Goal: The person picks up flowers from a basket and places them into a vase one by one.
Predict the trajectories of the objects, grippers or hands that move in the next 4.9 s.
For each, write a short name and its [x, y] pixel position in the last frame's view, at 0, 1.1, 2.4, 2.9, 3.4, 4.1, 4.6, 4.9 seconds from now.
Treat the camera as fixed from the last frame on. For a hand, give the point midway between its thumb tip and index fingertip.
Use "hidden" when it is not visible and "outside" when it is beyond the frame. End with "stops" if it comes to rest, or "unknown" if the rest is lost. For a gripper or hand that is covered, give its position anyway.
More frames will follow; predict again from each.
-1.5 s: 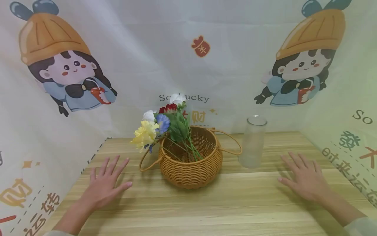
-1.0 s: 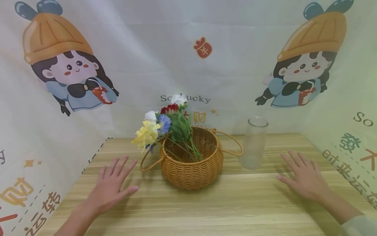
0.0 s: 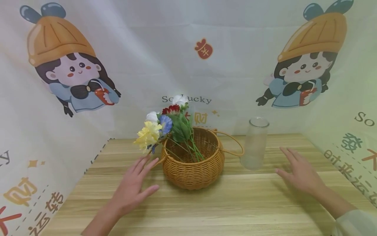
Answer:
left hand: [157, 167] [166, 160] [169, 154] stops
right hand: [267, 154] [261, 148] [254, 139] stops

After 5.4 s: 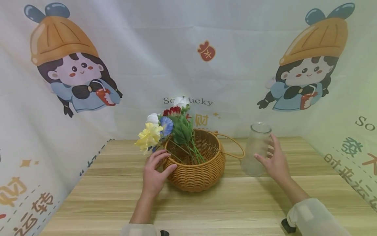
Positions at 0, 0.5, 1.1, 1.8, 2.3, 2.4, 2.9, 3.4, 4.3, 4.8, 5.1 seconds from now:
right hand: [253, 142] [254, 142] [255, 142] [237, 138] [223, 132] [220, 131] [208, 124] [197, 122] [189, 132] [187, 136] [186, 140]

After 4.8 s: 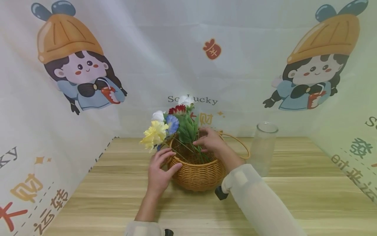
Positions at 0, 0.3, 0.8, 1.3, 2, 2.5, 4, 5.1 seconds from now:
white rose with leafy stem: [187, 103] [187, 103] [186, 103] [185, 103] [184, 101] [188, 88] [237, 53] [288, 26]
right hand: [191, 135] [191, 138] [191, 143] [194, 144] [190, 139] [193, 133] [221, 113] [254, 95]

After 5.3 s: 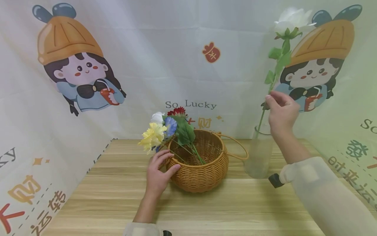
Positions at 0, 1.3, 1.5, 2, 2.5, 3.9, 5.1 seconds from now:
white rose with leafy stem: [292, 26] [304, 34] [298, 43] [287, 57] [282, 66] [272, 93] [272, 93]
right hand: [258, 95] [265, 97] [262, 103] [259, 113] [258, 119] [251, 118] [208, 125]

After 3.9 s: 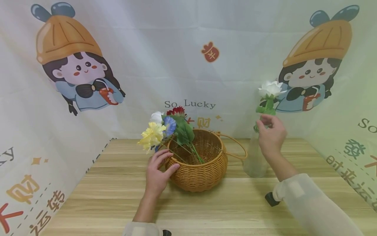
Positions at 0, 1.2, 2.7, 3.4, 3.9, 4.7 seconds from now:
right hand: [250, 118] [207, 125] [177, 147] [176, 156] [177, 154] [178, 147]

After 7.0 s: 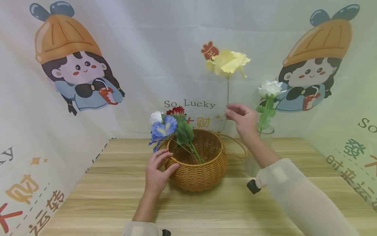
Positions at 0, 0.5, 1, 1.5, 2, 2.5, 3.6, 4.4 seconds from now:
yellow flower with thin stem: [228, 64] [258, 49] [280, 42] [289, 43] [290, 51] [269, 71] [240, 91] [238, 93]
right hand: [219, 109] [239, 98] [254, 94] [262, 94] [264, 99] [257, 112] [247, 123] [247, 124]

